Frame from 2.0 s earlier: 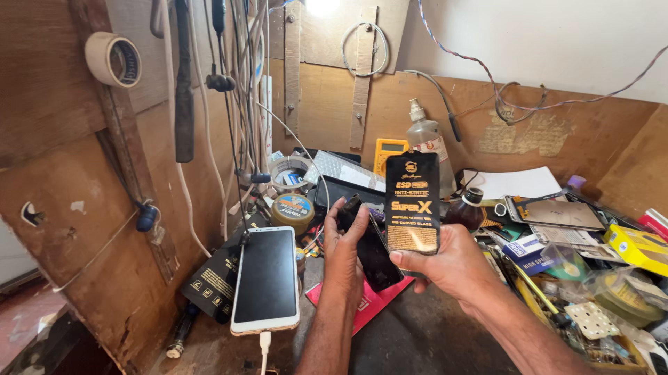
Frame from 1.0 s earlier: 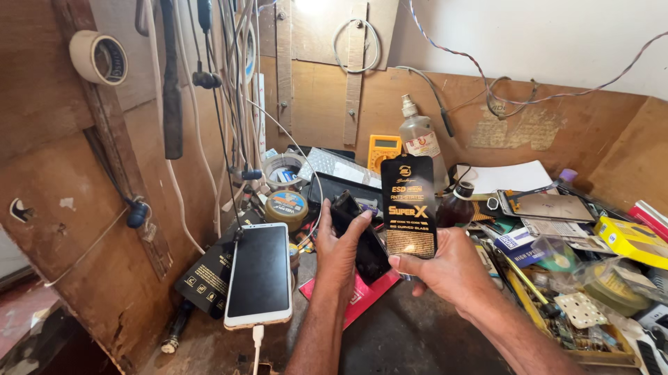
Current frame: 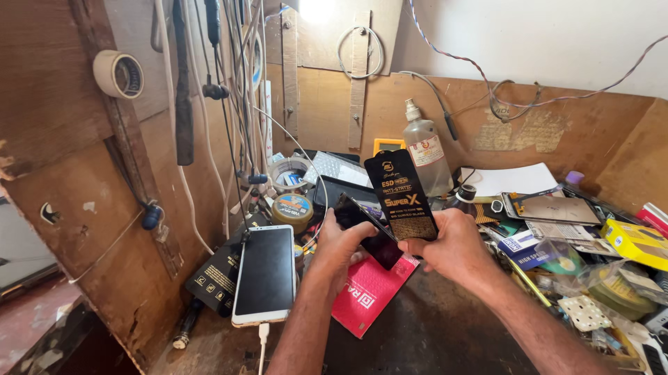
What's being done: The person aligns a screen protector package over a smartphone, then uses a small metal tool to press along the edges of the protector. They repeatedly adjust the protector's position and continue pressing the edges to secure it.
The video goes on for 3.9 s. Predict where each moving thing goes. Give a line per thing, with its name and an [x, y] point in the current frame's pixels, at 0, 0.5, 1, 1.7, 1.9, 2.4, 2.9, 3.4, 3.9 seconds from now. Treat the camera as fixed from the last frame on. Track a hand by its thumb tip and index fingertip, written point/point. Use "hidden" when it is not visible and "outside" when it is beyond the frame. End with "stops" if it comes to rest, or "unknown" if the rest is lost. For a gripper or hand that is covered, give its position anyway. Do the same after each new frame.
black and gold screen protector package: [402, 198] [404, 192] [400, 195] [422, 191] [447, 185] [448, 223] [438, 260] [405, 296] [396, 309]
left hand: [373, 228]/[359, 211] [381, 227]/[362, 209] [382, 227]/[370, 210] [377, 223]/[361, 208] [377, 223]/[362, 208] [381, 225]/[352, 200] [384, 223]/[357, 204] [383, 225]/[349, 200] [380, 232]/[346, 202]
right hand: [403, 243]/[404, 237] [402, 239]/[402, 231] [399, 243]/[402, 237] [407, 233]/[406, 229] [421, 230]/[420, 225] [415, 249]/[415, 241] [416, 257]/[420, 246] [414, 286]/[418, 259] [428, 281]/[413, 259]

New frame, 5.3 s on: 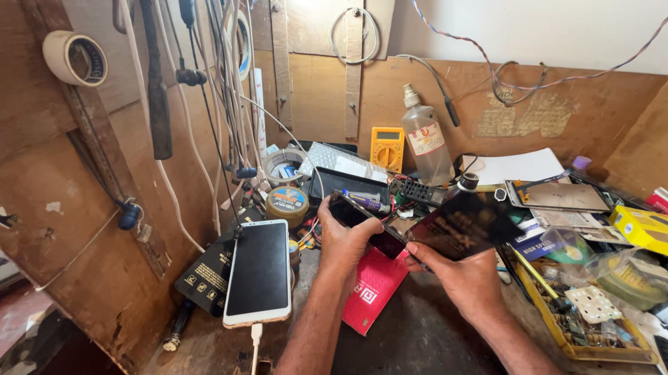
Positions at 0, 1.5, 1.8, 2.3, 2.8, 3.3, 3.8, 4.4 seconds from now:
black and gold screen protector package: [459, 226] [487, 246] [463, 281] [445, 296] stops
left hand: [379, 226]/[337, 193] [379, 215]/[335, 192] [380, 218]/[338, 194] [381, 218]/[334, 195] [384, 214]/[331, 194] stops
right hand: [413, 246]/[415, 239] [444, 268]/[451, 273] [441, 289]/[449, 306] [517, 267]/[526, 273] [502, 262]/[508, 259] [481, 249]/[487, 249] [479, 247]/[481, 240] [488, 236]/[484, 235]

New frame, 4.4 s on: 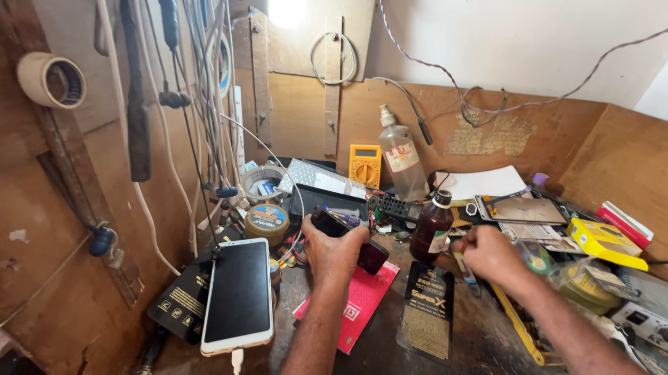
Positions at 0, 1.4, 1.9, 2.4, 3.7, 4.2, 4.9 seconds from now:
small metal blade tool: [455, 239] [449, 285] [434, 278] [418, 271] [384, 246] [384, 253] [382, 252]
right hand: [462, 248]/[459, 248] [424, 300]/[421, 286] [421, 269]/[424, 265] [417, 273]/[418, 268] [395, 257]/[395, 251] [392, 262]/[391, 254] [388, 264]/[390, 255]

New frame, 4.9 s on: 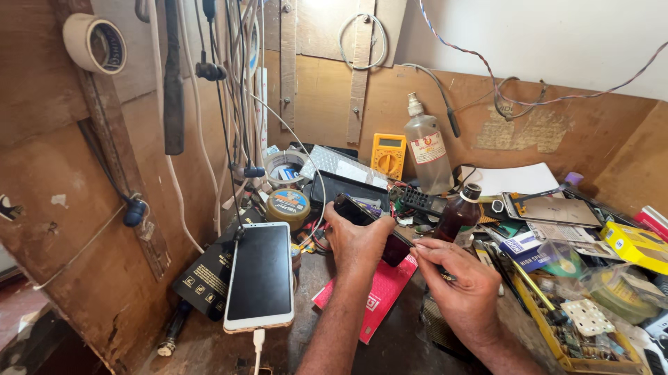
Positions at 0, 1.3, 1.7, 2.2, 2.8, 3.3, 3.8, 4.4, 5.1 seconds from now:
black smartphone: [373, 229] [372, 230] [372, 232] [375, 232] [373, 231] [373, 233] [377, 236] [379, 237] [383, 237]
small metal blade tool: [410, 245] [404, 249] [405, 251] [401, 243] [401, 246] [400, 248] [406, 243] [398, 235] [411, 252]
left hand: [389, 219]/[331, 203] [387, 238]/[334, 204] [384, 230]/[338, 200] [391, 230]/[341, 199] [379, 239]/[338, 202] [383, 230]/[341, 202] [393, 227]/[343, 204] [389, 227]/[345, 204] [390, 235]/[345, 197]
right hand: [416, 258]/[418, 248] [410, 258]/[413, 250] [409, 256]/[414, 250] [408, 248]/[410, 241] [407, 253]/[408, 243] [403, 256]/[404, 247] [413, 248]/[417, 245] [403, 241]/[407, 236] [416, 259]/[417, 251]

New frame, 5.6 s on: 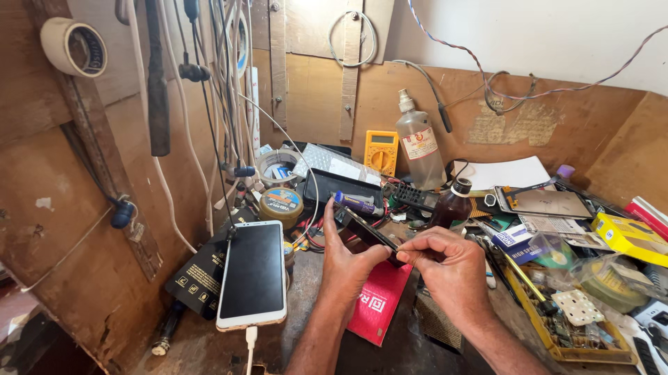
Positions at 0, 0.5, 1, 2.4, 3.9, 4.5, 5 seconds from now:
small metal blade tool: [398, 250] [402, 245] [406, 252] [417, 246] [417, 246] [412, 246] [403, 248]
left hand: [388, 251]/[332, 197] [389, 234]/[332, 198] [382, 234]/[333, 199] [392, 222]/[328, 205] [387, 226]/[326, 205] [387, 229]/[326, 205] [384, 239]/[333, 202]
right hand: [402, 256]/[403, 248] [408, 252]/[410, 244] [409, 258]/[415, 252] [420, 256]/[426, 251] [424, 256]/[429, 251] [418, 255]/[424, 252] [409, 254]/[409, 254]

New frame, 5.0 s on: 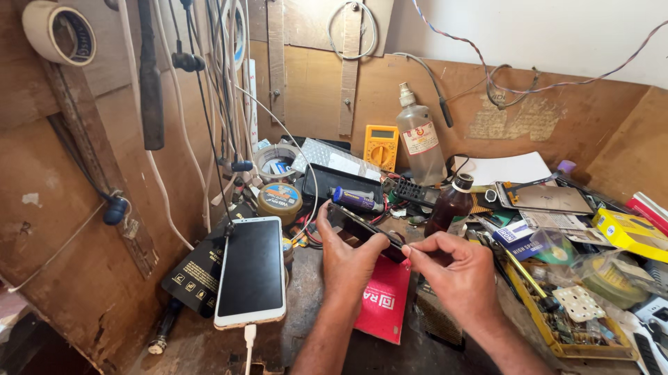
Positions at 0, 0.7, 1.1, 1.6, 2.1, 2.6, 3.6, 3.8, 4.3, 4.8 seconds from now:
small metal blade tool: [403, 246] [403, 247] [393, 238] [378, 224] [370, 222] [354, 215] [331, 201] [328, 202] [332, 205] [365, 221]
left hand: [384, 238]/[332, 200] [384, 238]/[330, 199] [388, 237]/[330, 197] [387, 234]/[326, 197] [386, 231]/[326, 196] [381, 229]/[325, 198] [377, 238]/[323, 200] [378, 237]/[323, 197] [382, 235]/[323, 199] [378, 227]/[319, 194]
right hand: [409, 252]/[409, 252] [408, 255]/[409, 253] [400, 245]/[404, 240] [386, 229]/[386, 226] [377, 228]/[383, 223] [359, 220]/[363, 212] [336, 201]/[342, 197] [334, 206]/[336, 198] [340, 207]/[340, 202] [370, 225]/[367, 216]

